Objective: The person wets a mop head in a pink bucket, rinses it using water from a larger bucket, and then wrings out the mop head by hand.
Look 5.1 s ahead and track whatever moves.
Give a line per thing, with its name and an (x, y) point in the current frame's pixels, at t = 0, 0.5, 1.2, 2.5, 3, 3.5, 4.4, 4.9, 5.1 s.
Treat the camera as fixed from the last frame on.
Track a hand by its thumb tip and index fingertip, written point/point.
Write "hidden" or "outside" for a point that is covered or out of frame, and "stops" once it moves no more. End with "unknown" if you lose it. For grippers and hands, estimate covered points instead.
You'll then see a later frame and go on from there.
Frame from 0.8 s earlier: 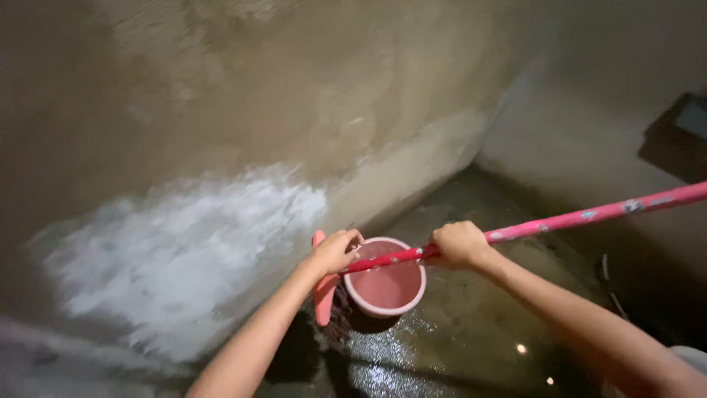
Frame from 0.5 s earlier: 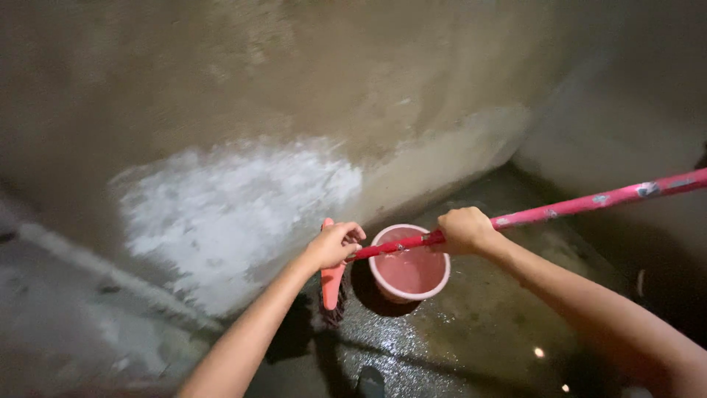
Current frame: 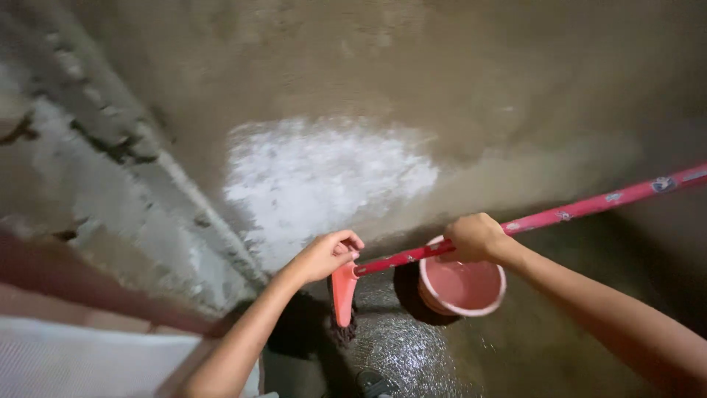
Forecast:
mop with pink-red handle: (514, 227) (411, 203) (317, 195) (135, 254) (91, 268) (106, 242) (136, 174) (174, 152) (169, 147)
white mesh curtain: (94, 363) (94, 363) outside outside outside outside outside hidden hidden
left hand: (353, 256)/(356, 249) (266, 276)/(268, 269) (120, 289)/(88, 277) outside outside outside outside (75, 262)/(61, 242) (132, 244)/(116, 214)
right hand: (441, 262)/(455, 247) (361, 258)/(376, 239) (291, 269)/(296, 242) (157, 316)/(150, 309) (144, 319)/(124, 316) (133, 302)/(115, 293) (123, 240)/(123, 223) (155, 216)/(155, 195) (153, 209)/(152, 191)

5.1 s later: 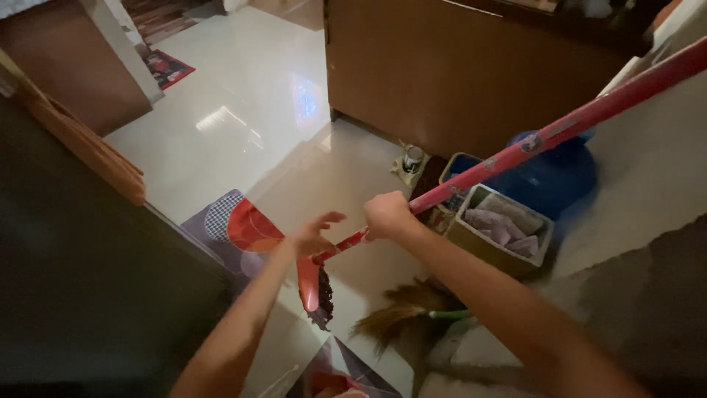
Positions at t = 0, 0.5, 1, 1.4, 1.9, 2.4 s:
mop with pink-red handle: (422, 203) (418, 173) (409, 117) (425, 98) (472, 105) (462, 84)
left hand: (334, 252)/(343, 219) (379, 210)/(375, 206) (362, 164)/(362, 161) (374, 141)/(367, 142) (395, 138)/(390, 138) (387, 126)/(381, 126)
right hand: (369, 244)/(380, 227) (367, 212)/(380, 194) (349, 141)/(358, 137) (418, 73)/(413, 76) (453, 73)/(452, 94) (440, 54)/(439, 76)

